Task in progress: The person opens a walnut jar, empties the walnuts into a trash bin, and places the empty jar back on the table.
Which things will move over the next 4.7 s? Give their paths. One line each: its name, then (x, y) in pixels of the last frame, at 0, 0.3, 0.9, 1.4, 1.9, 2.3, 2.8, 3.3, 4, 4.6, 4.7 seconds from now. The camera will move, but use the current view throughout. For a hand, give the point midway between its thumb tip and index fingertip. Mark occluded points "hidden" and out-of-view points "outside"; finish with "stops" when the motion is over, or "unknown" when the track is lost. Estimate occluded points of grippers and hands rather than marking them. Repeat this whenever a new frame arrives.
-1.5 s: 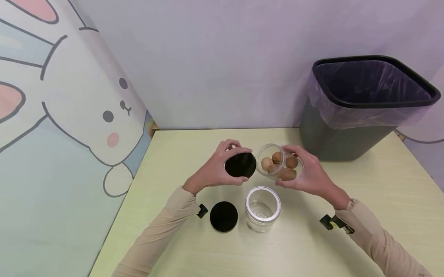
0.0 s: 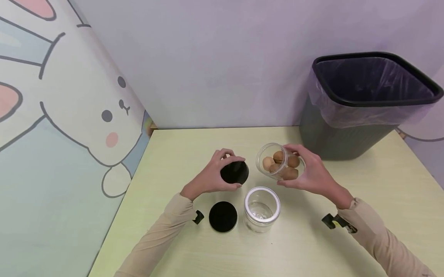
black round jar lid: (234, 172) (232, 174) (230, 177) (230, 181) (230, 183) (230, 184) stops
clear plastic walnut jar: (281, 162) (282, 163) (286, 163) (295, 164) (305, 165) (310, 165) (319, 163) (330, 161) (348, 156) (365, 152) (371, 149)
bunch of walnuts: (281, 165) (283, 165) (287, 165) (297, 166) (306, 167) (311, 167) (319, 165) (330, 162) (348, 158) (366, 155) (371, 153)
left hand: (243, 175) (240, 177) (237, 179) (236, 183) (236, 184) (236, 186) (236, 181) (242, 164) (258, 142) (275, 128) (279, 125)
right hand: (284, 168) (285, 168) (290, 168) (300, 169) (310, 170) (316, 170) (325, 169) (335, 167) (356, 161) (375, 158) (380, 157)

